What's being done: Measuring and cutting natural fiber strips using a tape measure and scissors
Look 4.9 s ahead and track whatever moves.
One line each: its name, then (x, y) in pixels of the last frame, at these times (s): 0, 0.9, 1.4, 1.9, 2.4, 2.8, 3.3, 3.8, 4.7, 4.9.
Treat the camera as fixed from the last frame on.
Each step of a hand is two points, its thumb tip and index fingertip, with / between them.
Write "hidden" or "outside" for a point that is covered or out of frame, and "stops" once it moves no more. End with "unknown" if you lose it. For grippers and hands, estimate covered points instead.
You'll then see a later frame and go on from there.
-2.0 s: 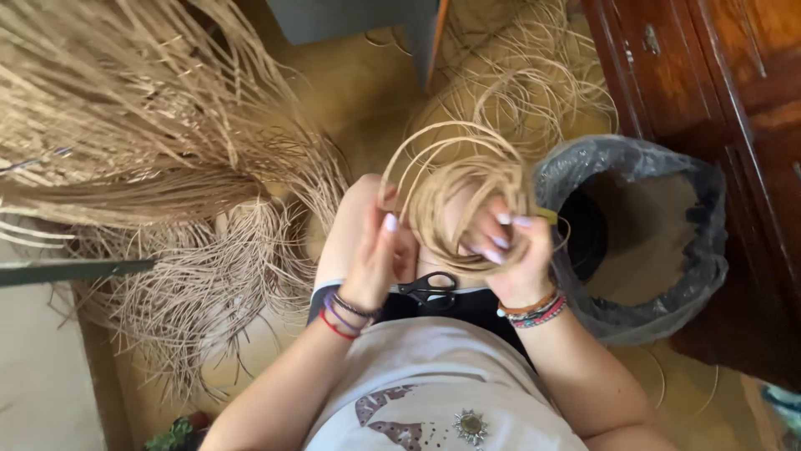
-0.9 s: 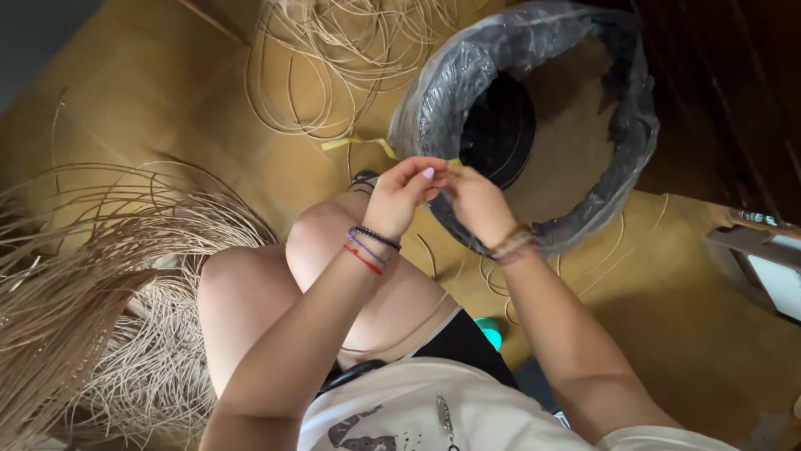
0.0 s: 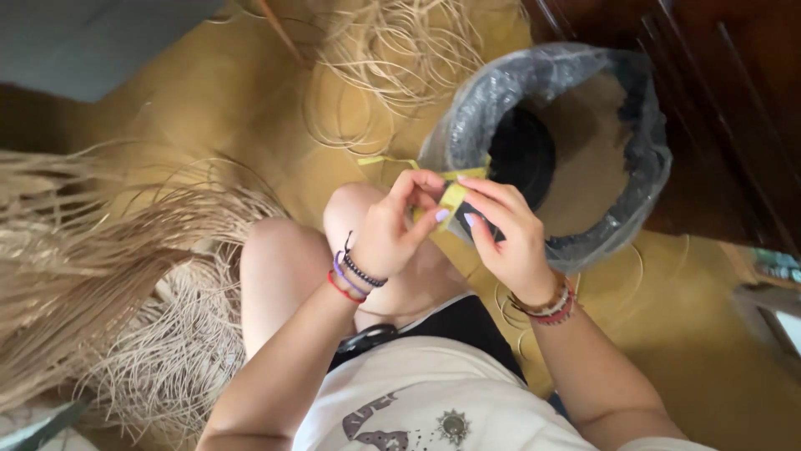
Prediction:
yellow tape measure: (451, 188) (400, 278) (377, 314) (376, 351) (378, 380) (373, 374) (377, 355) (384, 398) (382, 422) (386, 405)
long tan fiber strand: hidden (506, 280) (407, 296) (413, 321) (397, 354) (395, 347) (389, 331) (396, 362) (388, 383) (393, 369)
left hand: (444, 216)/(439, 183) (326, 300)/(344, 316) (311, 319)/(312, 300) (324, 346)/(334, 326) (356, 377)/(356, 347) (346, 363)/(350, 338) (265, 359)/(271, 348) (338, 381)/(326, 365) (396, 405)/(383, 377) (387, 378)/(383, 360)
right hand: (470, 212)/(459, 193) (434, 319)/(433, 315) (453, 305)/(451, 295) (478, 338)/(463, 343) (431, 342)/(441, 350) (437, 340)/(444, 348) (498, 306)/(481, 304) (430, 361)/(413, 362) (409, 378)/(416, 392) (412, 372)/(415, 385)

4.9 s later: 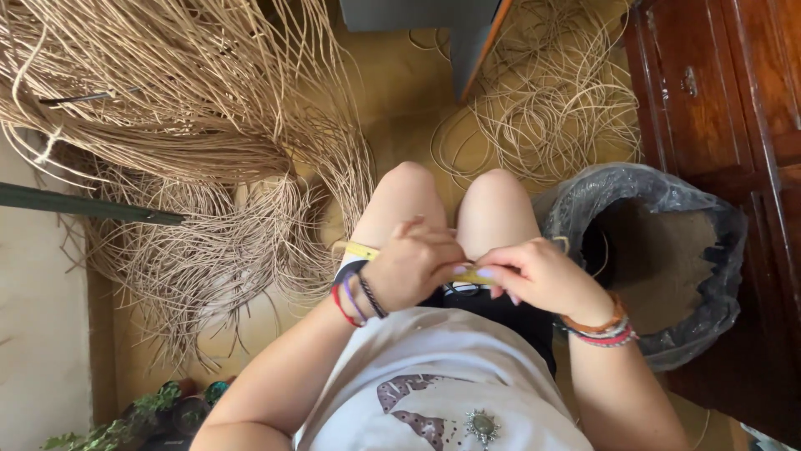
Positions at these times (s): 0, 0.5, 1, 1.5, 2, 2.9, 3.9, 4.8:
yellow tape measure: (471, 274) (461, 243) (507, 256) (529, 249) (526, 254) (511, 271) (496, 275) (496, 275)
long tan fiber strand: (472, 267) (455, 240) (504, 255) (500, 251) (495, 257) (510, 268) (499, 252) (500, 232)
left hand: (466, 269)/(461, 262) (356, 226)/(355, 222) (493, 251)/(489, 248) (435, 244)/(427, 245) (414, 245)/(402, 251) (491, 287)/(489, 265) (505, 253)/(514, 261) (338, 166)/(347, 170)
right hand: (489, 273)/(485, 286) (556, 262)/(552, 275) (527, 260)/(516, 270) (569, 264)/(555, 263) (585, 274)/(572, 275) (554, 274)/(539, 278) (498, 246)/(482, 247) (592, 254)/(583, 248)

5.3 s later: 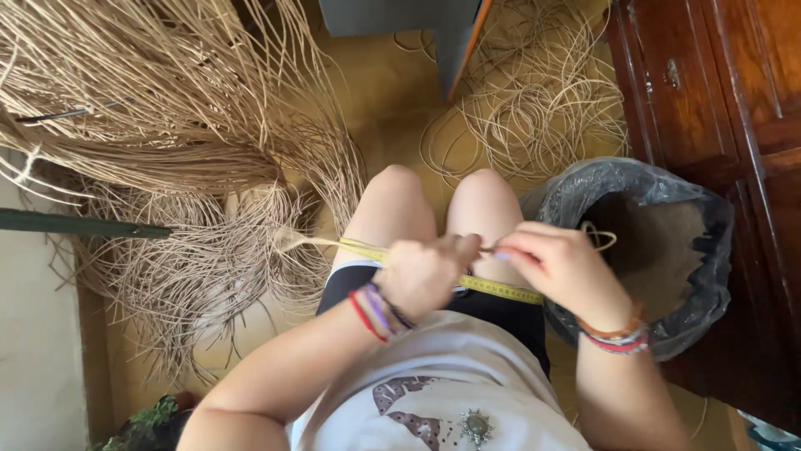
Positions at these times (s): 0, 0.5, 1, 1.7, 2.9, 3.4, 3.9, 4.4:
long tan fiber strand: (486, 251) (468, 253) (455, 226) (468, 250) (443, 226) (394, 244) (457, 214) (459, 215)
left hand: (463, 252)/(467, 242) (461, 275)/(455, 192) (388, 252)/(381, 205) (451, 271)/(460, 213) (335, 176)/(360, 198) (498, 284)/(512, 212) (359, 211)/(359, 188) (373, 218)/(373, 208)
right hand: (507, 254)/(498, 250) (491, 260)/(487, 256) (532, 236)/(527, 241) (493, 252)/(494, 260) (506, 246)/(494, 238) (500, 252)/(502, 254) (540, 240)/(543, 236) (547, 243)/(543, 235)

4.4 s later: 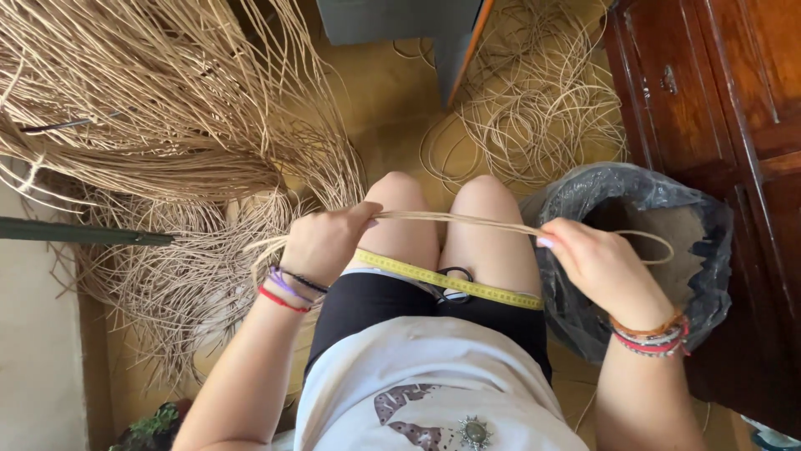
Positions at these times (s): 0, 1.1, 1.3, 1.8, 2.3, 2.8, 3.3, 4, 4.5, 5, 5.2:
yellow tape measure: (441, 279) (441, 279) (441, 279) (441, 279) (441, 279) (476, 274) (467, 246) (363, 247) (480, 261) (477, 263) (476, 247)
long tan fiber strand: (457, 218) (464, 225) (464, 229) (458, 233) (451, 209) (441, 199) (461, 194) (438, 222) (432, 211) (445, 216) (450, 205)
left hand: (371, 223)/(372, 212) (393, 231)/(397, 227) (392, 236)/(397, 229) (386, 240)/(397, 230) (391, 220)/(387, 170) (399, 249)/(398, 245) (435, 263)/(435, 246) (477, 287)/(474, 281) (471, 271)/(467, 266) (450, 263)/(452, 254) (432, 243)/(434, 235)
right hand: (545, 245)/(541, 237) (540, 237)/(527, 234) (532, 235)/(523, 227) (526, 237)/(517, 239) (512, 228)/(502, 227) (493, 228)/(487, 225) (549, 234)/(539, 234) (489, 246)/(478, 242) (499, 244)/(491, 241) (506, 246)/(494, 247) (513, 238)/(507, 238)

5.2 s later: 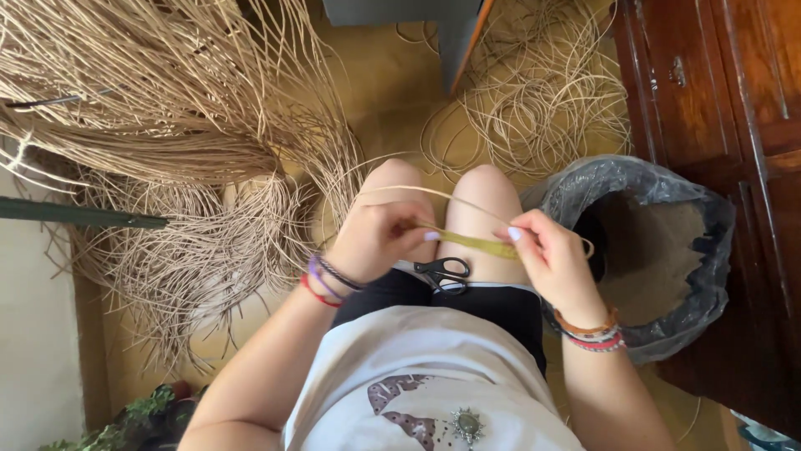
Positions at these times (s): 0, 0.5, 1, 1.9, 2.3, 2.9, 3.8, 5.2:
yellow tape measure: (476, 243) (457, 232) (456, 232) (464, 249) (463, 247) (477, 253) (486, 264) (438, 264)
long tan fiber strand: (451, 198) (427, 210) (422, 209) (464, 243) (461, 242) (476, 247) (486, 257) (432, 254)
left hand: (431, 237)/(433, 228) (453, 231)/(458, 239) (441, 212)/(443, 223) (456, 240)/(455, 231) (367, 218)/(370, 214) (431, 242)/(422, 236) (474, 255)/(459, 253) (404, 257)/(396, 259)
right hand: (513, 234)/(508, 233) (470, 229)/(457, 222) (475, 244)/(468, 232) (491, 254)/(482, 250) (568, 273)/(551, 266) (553, 267)/(537, 266) (520, 262)/(506, 258) (478, 257)/(467, 257)

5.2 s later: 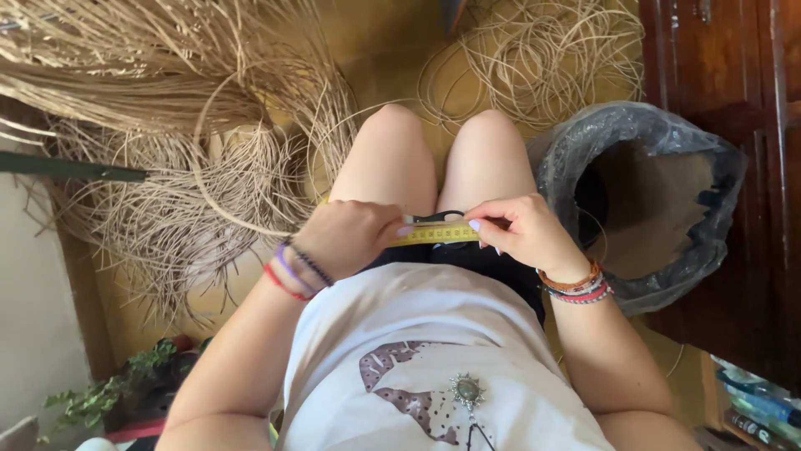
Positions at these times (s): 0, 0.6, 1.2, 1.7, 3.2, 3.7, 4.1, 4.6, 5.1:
yellow tape measure: (438, 233) (460, 213) (467, 184) (530, 129) (490, 172) stops
black-handled scissors: (436, 219) (436, 219) (451, 236) (527, 201) (470, 223) (449, 240) (446, 252) stops
long tan fiber strand: (432, 223) (464, 193) (459, 156) (531, 112) (458, 210) (469, 161) (462, 189) (467, 197) (452, 154)
left hand: (402, 226)/(394, 228) (440, 201)/(440, 198) (435, 162)/(428, 162) (518, 111)/(518, 110) (455, 220)/(453, 243) (418, 168)/(420, 190) (450, 195)/(450, 215) (474, 186)/(473, 176) (371, 128)/(373, 140)
right hand: (480, 226)/(468, 225) (489, 209)/(485, 200) (472, 254)/(458, 225) (530, 229)/(521, 194) (466, 271)/(470, 254) (479, 252)/(466, 227) (468, 214)/(469, 201) (469, 205)/(450, 227) (542, 184)/(534, 174)

